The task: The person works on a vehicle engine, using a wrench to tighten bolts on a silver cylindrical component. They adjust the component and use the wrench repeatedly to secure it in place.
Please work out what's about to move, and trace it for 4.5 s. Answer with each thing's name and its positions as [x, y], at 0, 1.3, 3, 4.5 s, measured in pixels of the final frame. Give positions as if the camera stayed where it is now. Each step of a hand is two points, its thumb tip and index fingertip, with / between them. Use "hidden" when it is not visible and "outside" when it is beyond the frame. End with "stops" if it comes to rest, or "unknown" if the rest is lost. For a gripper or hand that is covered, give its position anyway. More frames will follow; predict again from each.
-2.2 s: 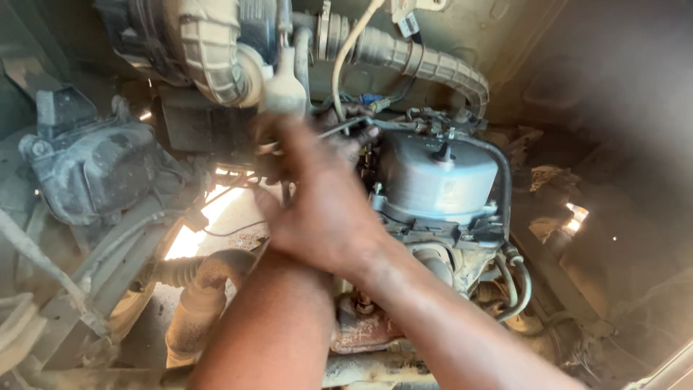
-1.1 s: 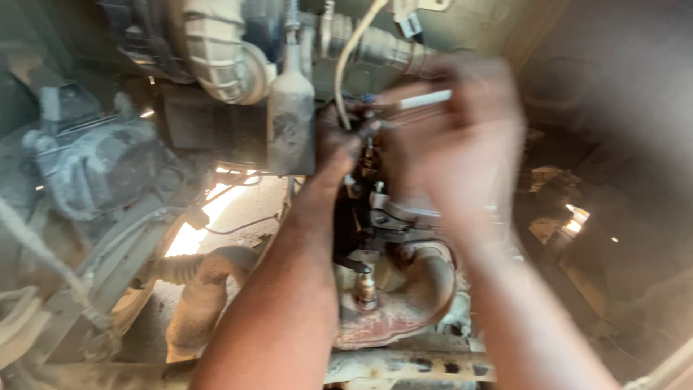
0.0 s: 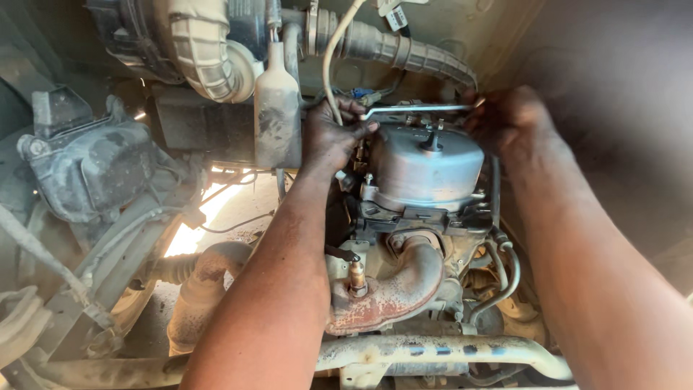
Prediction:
silver offset ring wrench: [420, 108] [317, 129] [311, 133] [427, 110]
right hand: [494, 77]/[484, 83] [297, 210]/[297, 125] [314, 204]/[314, 115] [492, 94]/[481, 95]

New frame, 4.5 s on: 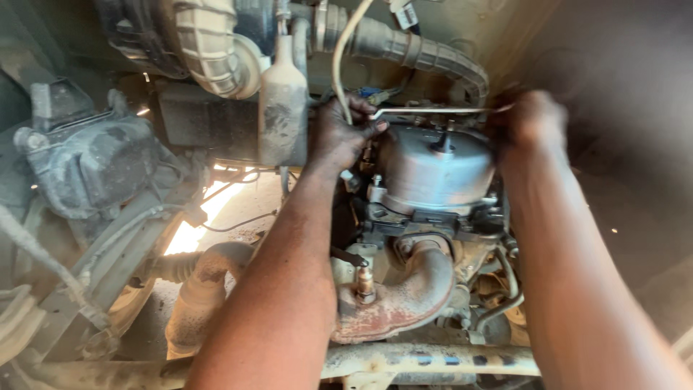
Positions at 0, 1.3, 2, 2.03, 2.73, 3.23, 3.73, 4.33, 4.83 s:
silver offset ring wrench: [439, 110] [446, 114] [336, 133] [347, 130] [439, 117] [448, 103] [322, 145] [431, 113] [320, 146]
left hand: [384, 127]/[372, 113] [377, 122]/[365, 110] [385, 122]/[374, 111] [384, 123]/[373, 112] [372, 114]/[370, 112] [387, 126]/[374, 115] stops
right hand: [507, 95]/[496, 95] [445, 116]/[465, 84] [287, 202]/[299, 117] [293, 190]/[312, 112] [441, 156]/[460, 93] [529, 86]/[520, 79] [333, 202]/[340, 139] [503, 99]/[493, 95] [324, 178]/[330, 112]

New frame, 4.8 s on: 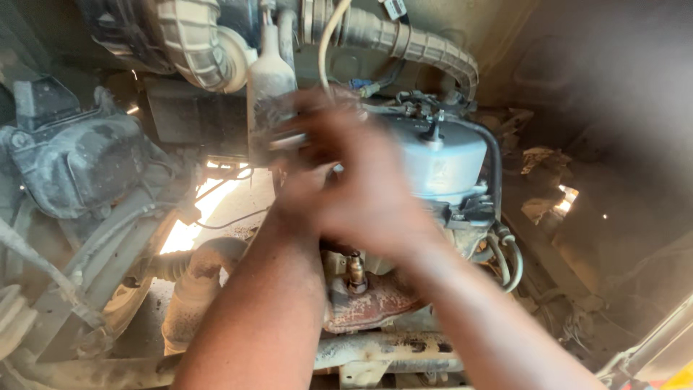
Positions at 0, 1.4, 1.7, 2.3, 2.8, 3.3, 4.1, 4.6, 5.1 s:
silver offset ring wrench: [301, 136] [427, 103] [441, 108] [429, 98] [318, 130] [422, 101] [432, 97] [337, 142] [433, 104]
right hand: [306, 169]/[310, 103] [498, 92]/[489, 83] [515, 89]/[486, 89] [502, 82]/[493, 72] [296, 182]/[291, 129] [494, 85]/[479, 80] [511, 77]/[510, 69] [366, 167]/[347, 146] [512, 90]/[503, 86]

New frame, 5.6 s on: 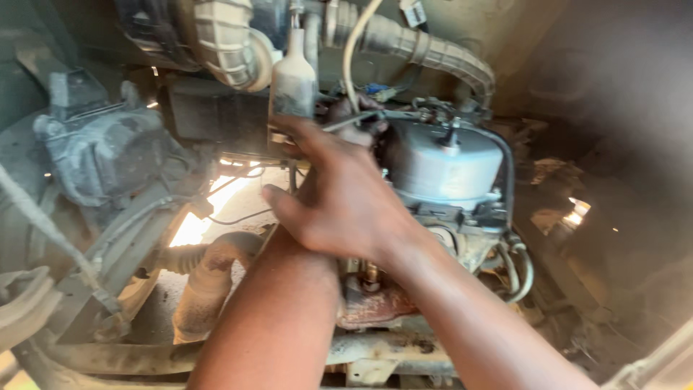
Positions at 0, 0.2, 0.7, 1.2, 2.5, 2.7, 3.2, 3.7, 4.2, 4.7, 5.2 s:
silver offset ring wrench: [334, 127] [430, 124] [459, 112] [444, 107] [442, 107] [335, 137] [441, 103] [389, 148] [442, 104] [381, 135] [444, 108]
left hand: [348, 134]/[345, 128] [376, 115]/[366, 107] [392, 121]/[381, 112] [383, 117]/[372, 108] [387, 120]/[378, 111] [385, 116]/[376, 107] [386, 117]/[375, 109] [383, 127]/[376, 118] [391, 117]/[379, 109] [380, 115]/[376, 106] [386, 122]/[376, 115]
right hand: [295, 190]/[303, 117] [433, 120]/[441, 86] [533, 100]/[516, 105] [512, 85]/[513, 75] [521, 97]/[513, 95] [335, 180]/[333, 135] [524, 88]/[510, 84] [321, 205]/[332, 142] [523, 95]/[517, 86] [402, 193]/[378, 140] [527, 98]/[521, 90]

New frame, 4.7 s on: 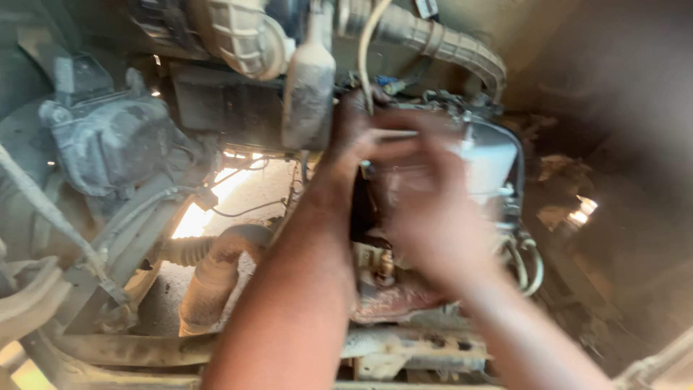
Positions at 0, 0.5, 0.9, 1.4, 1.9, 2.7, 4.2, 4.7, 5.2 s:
silver offset ring wrench: [395, 133] [455, 108] [463, 115] [448, 123] [609, 75] [662, 133] [524, 129] [553, 141] [635, 160]
metal socket extension: hidden hidden hidden [369, 135] [365, 135] [534, 149] [491, 175] [500, 179] [496, 175]
left hand: [390, 115]/[385, 105] [395, 122]/[386, 114] [393, 122]/[384, 112] [378, 117]/[369, 105] [379, 111]/[372, 93] [548, 136]/[553, 123] [507, 167]/[500, 136] [514, 155]/[505, 141] [516, 157]/[515, 142]
right hand: [414, 192]/[391, 138] [540, 100]/[534, 92] [544, 91]/[535, 99] [435, 127]/[428, 101] [603, 113]/[588, 118] [666, 171]/[648, 168] [516, 122]/[535, 110] [545, 140]/[553, 141] [562, 154]/[588, 166]

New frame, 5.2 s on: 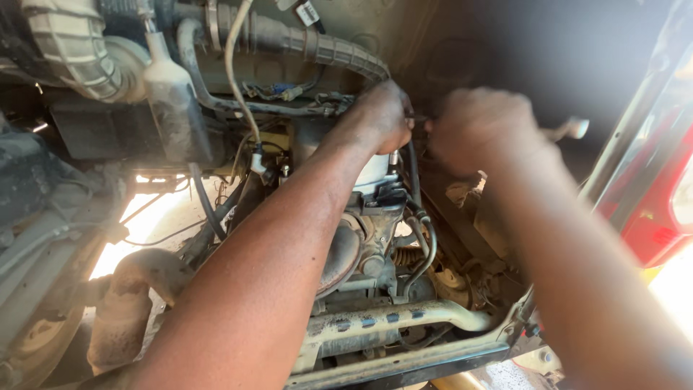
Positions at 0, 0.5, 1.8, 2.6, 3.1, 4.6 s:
silver offset ring wrench: [493, 126] [424, 114] [447, 108] [456, 106] [432, 108] [432, 110]
left hand: [406, 137]/[405, 123] [409, 153]/[399, 123] [405, 154]/[408, 128] [409, 158]/[399, 142] [403, 154]/[399, 112] [406, 152]/[398, 126]
right hand: [436, 129]/[462, 136] [416, 112]/[418, 107] [473, 115]/[446, 102] [457, 107]/[488, 96] [436, 102]/[444, 117] [421, 107]/[433, 112]

